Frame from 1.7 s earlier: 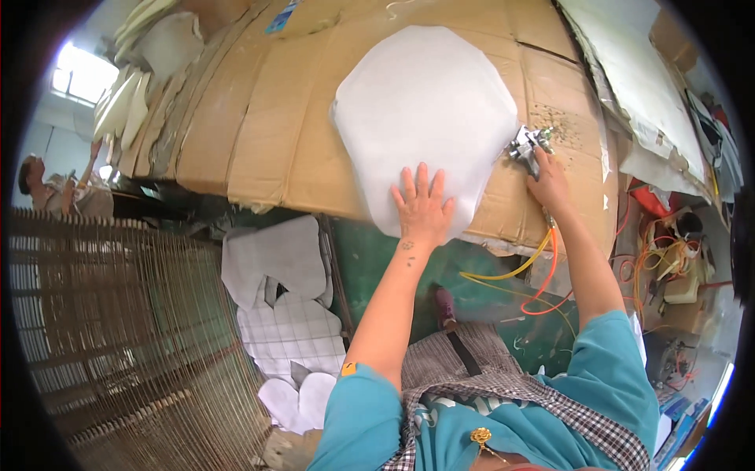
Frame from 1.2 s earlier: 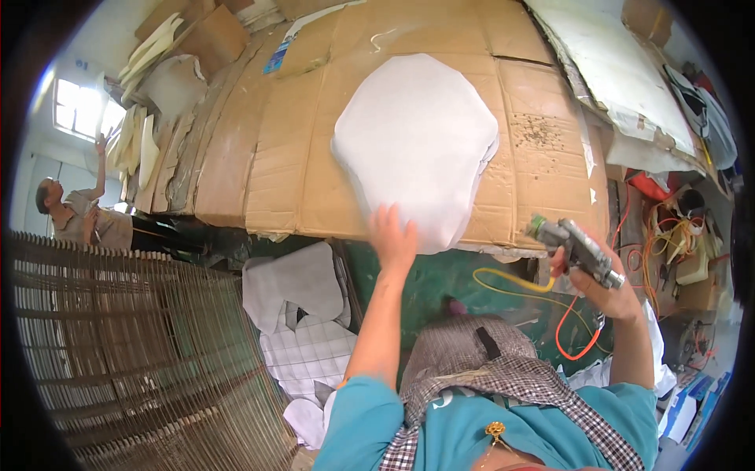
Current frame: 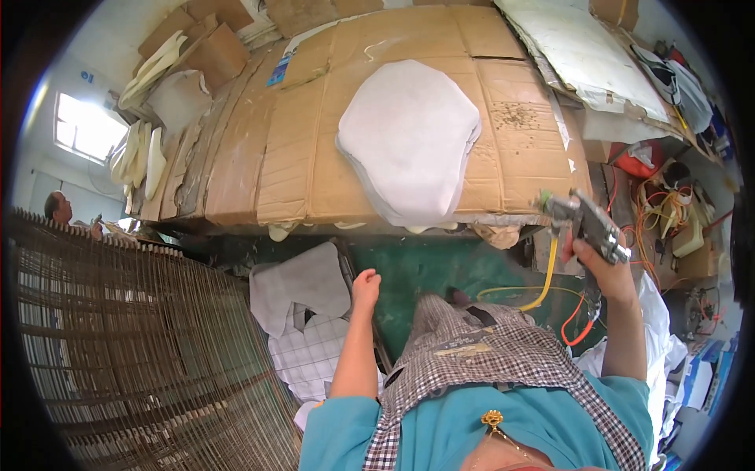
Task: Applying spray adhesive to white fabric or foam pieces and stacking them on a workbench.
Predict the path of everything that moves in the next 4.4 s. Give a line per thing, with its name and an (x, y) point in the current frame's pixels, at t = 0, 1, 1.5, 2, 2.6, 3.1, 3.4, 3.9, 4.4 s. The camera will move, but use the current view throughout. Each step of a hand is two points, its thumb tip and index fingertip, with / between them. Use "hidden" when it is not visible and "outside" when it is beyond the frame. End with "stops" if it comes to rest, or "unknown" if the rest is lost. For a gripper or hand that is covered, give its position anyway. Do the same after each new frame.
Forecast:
metal spray gun: (586, 221) (590, 185) (615, 185) (604, 186) (620, 201) (604, 178) (608, 207) (610, 181) (610, 205)
white fabric piece: (409, 139) (405, 136) (408, 135) (405, 133) (290, 315) (287, 328) (295, 312) (303, 299) (296, 305)
left hand: (378, 276)/(374, 271) (391, 203)/(382, 207) (403, 203)/(398, 200) (376, 197)/(363, 182) (236, 317)/(220, 303) (226, 341)/(224, 312) (227, 330)/(235, 295) (231, 316)/(238, 282) (235, 311)/(245, 278)
right hand: (576, 246)/(573, 211) (579, 207)/(575, 182) (606, 203)/(606, 171) (602, 202)/(592, 193) (612, 220)/(608, 210) (594, 201)/(589, 198) (603, 225)/(597, 215) (601, 200)/(597, 170) (604, 226)/(596, 188)

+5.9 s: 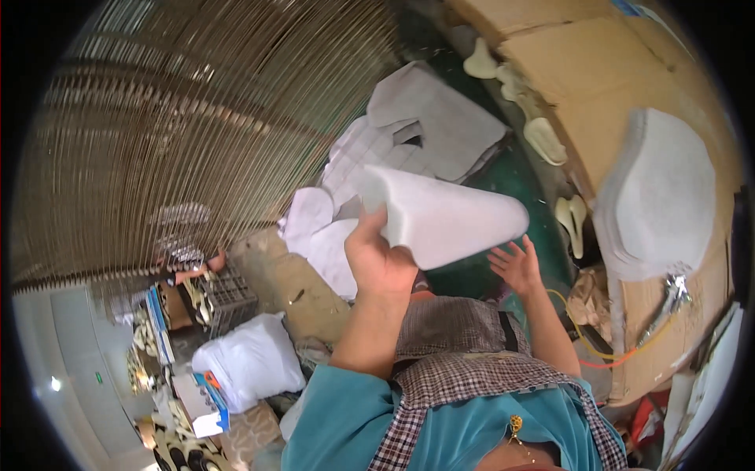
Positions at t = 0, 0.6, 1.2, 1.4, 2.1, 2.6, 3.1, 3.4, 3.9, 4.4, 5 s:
white fabric piece: (439, 218) (370, 194) (357, 152) stops
white fabric piece: (663, 192) (663, 192) (663, 192) (666, 200) (657, 198) (615, 211) (471, 215) (404, 208) (403, 183) stops
wire grid rack shelf: hidden hidden hidden hidden hidden hidden hidden hidden hidden (269, 159) (393, 178)
left hand: (370, 208)/(387, 190) (304, 219)/(304, 211) (367, 217)/(365, 214) (448, 202)/(450, 195) (599, 253)/(594, 224) (539, 227)/(541, 213) (380, 254)/(386, 245) (358, 252)/(360, 249) (378, 258)/(375, 260) (247, 173)/(248, 166) (397, 258)/(404, 261)
right hand: (524, 237)/(504, 241) (403, 148)/(407, 148) (492, 178)/(498, 170) (613, 199)/(622, 197) (596, 210)/(604, 217) (688, 229)/(690, 230) (545, 173)/(542, 164) (433, 162)/(435, 158) (453, 179)/(459, 175) (490, 218)/(492, 216) (547, 242)/(547, 235)

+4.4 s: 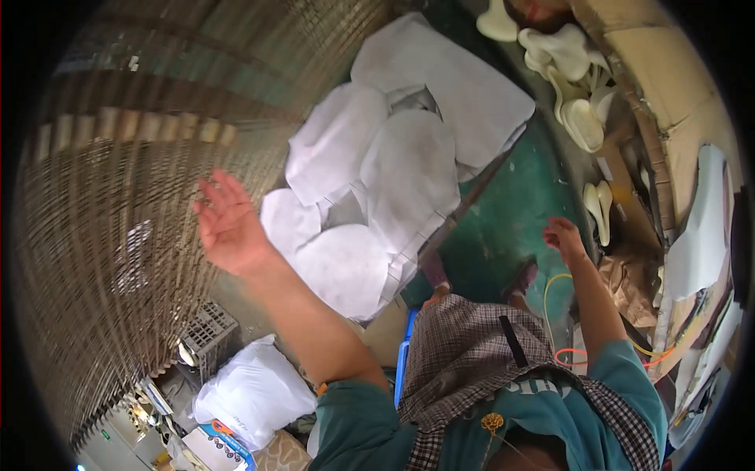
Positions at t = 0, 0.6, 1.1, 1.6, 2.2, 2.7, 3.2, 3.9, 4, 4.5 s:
white fabric piece: (698, 230) (698, 230) (701, 216) (698, 209) stops
wire grid rack shelf: (230, 177) (422, 171) (549, 158) stops
left hand: (198, 220)/(197, 205) (432, 276)/(440, 278) (687, 247)/(695, 233) unknown
right hand: (550, 225)/(549, 220) (629, 271)/(628, 262) (706, 228)/(708, 219) (680, 316)/(693, 306) (699, 386)/(710, 374) (678, 438)/(689, 423) unknown

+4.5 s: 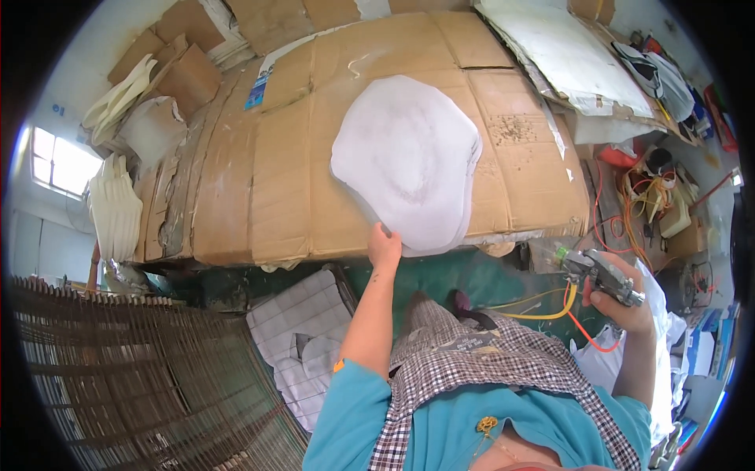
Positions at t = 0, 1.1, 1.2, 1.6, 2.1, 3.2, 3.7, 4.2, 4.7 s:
metal spray gun: (600, 273) (607, 194) (604, 200) (602, 217) (620, 240) (600, 273) (631, 253) (615, 217) (569, 154)
white fabric piece: (406, 160) (407, 161) (405, 158) (368, 162) (238, 327) (268, 319) (269, 318) (281, 310) (283, 324)
left hand: (397, 232)/(384, 225) (387, 220)/(383, 223) (388, 218)/(384, 219) (320, 164)/(326, 146) (228, 320)/(222, 297) (201, 344)/(198, 318) (201, 334)/(202, 305) (209, 327)/(213, 299) (221, 352)/(222, 324)
right hand: (592, 298)/(589, 258) (605, 215)/(599, 182) (604, 221)/(595, 189) (608, 233)/(594, 203) (613, 260)/(611, 234) (594, 301)/(593, 261) (622, 277)/(624, 242) (609, 237)/(605, 226) (564, 166)/(563, 166)

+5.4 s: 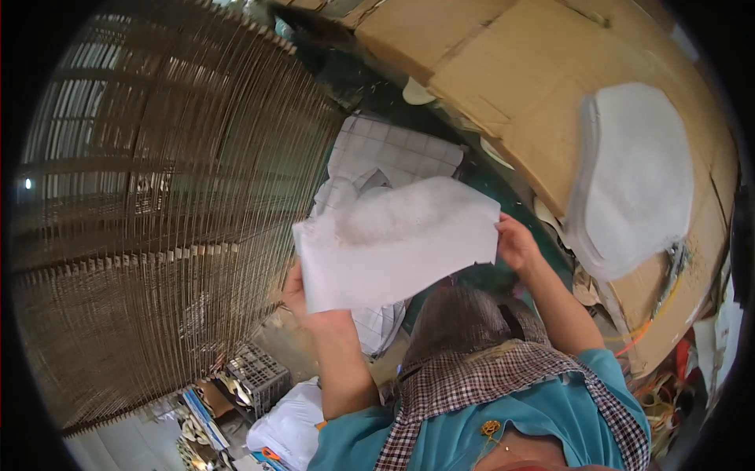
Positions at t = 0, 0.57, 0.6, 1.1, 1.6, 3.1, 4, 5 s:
metal spray gun: (675, 265) (675, 265) (675, 265) (675, 265) (675, 265) (676, 406) (670, 336) (510, 254)
white fabric piece: (398, 241) (355, 166) (356, 163) (363, 144) stops
white fabric piece: (637, 174) (637, 174) (637, 174) (637, 174) (645, 183) (635, 177) (580, 248) (402, 127)
left hand: (298, 265)/(310, 241) (295, 199)/(298, 191) (295, 197)/(297, 189) (383, 212)/(381, 208) (572, 235)/(568, 222) (578, 229)/(576, 223) (396, 234)/(455, 190) (386, 168)/(377, 156)
right hand: (497, 223)/(486, 212) (401, 127)/(399, 120) (397, 124)/(396, 117) (479, 188)/(480, 173) (594, 230)/(595, 227) (663, 414)/(682, 391) (661, 351)/(667, 319) (506, 267)/(511, 249)

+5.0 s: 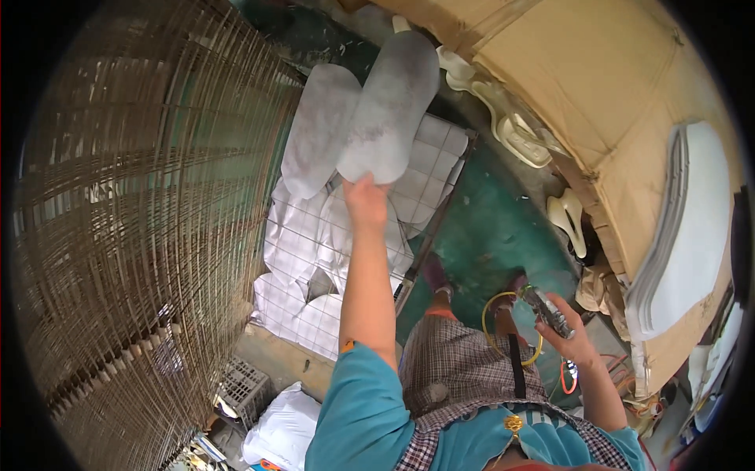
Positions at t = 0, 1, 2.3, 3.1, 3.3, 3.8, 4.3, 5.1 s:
white fabric piece: (389, 108) (421, 174) (421, 174) (421, 174) (421, 174) (421, 174) (421, 174) hidden
left hand: (367, 173)/(350, 154) (466, 274)/(454, 253) (628, 255)/(625, 252) (629, 268)/(624, 257) (621, 280)/(619, 269) (634, 292)/(630, 275) unknown

